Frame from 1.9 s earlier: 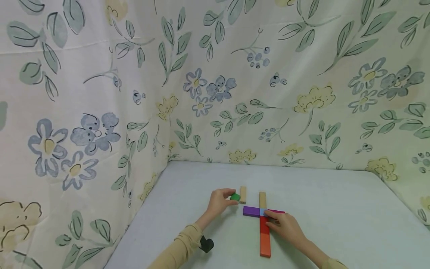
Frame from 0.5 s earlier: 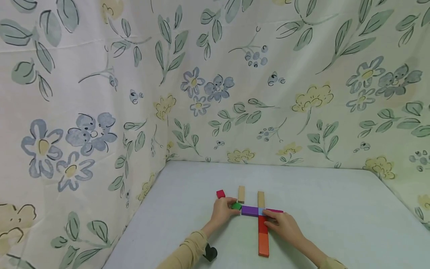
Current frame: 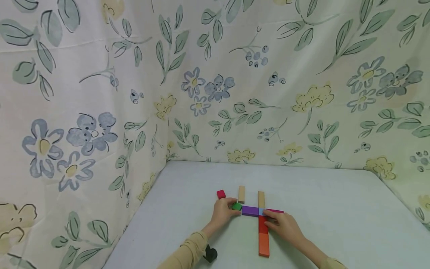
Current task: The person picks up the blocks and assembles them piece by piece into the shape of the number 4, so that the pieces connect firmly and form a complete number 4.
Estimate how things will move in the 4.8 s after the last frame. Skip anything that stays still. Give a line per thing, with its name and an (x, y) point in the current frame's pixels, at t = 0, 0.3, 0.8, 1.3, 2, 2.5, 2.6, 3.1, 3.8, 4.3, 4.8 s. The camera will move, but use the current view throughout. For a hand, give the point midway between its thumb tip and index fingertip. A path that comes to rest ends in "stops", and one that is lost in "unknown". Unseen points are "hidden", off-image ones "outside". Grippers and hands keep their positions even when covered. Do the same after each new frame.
left hand: (239, 208) (239, 208) (240, 207) (239, 200) (236, 193) (237, 190) (238, 192) (240, 195) (241, 193) (240, 192) (239, 188)

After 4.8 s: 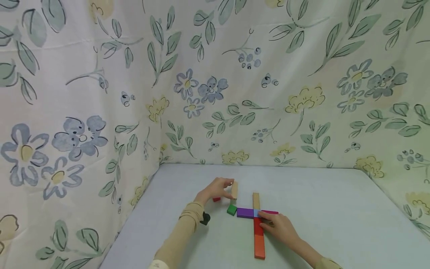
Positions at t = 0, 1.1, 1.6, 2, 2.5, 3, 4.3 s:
plain wooden rectangular block: (234, 190) (241, 192) (239, 194) (239, 196) stops
left hand: (234, 190) (240, 193) (238, 195) (238, 197) stops

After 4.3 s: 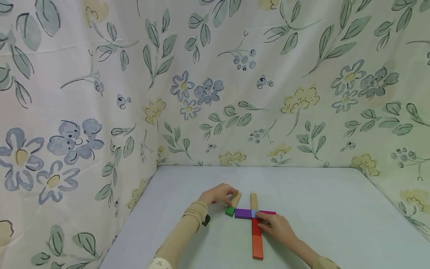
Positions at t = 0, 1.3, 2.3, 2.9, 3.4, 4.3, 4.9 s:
red square block: (214, 202) (214, 202) (214, 202) (213, 197) (214, 197) (220, 190) (230, 183)
left hand: (236, 201) (234, 194) (212, 196) (212, 199) (212, 199) (219, 191) (229, 183)

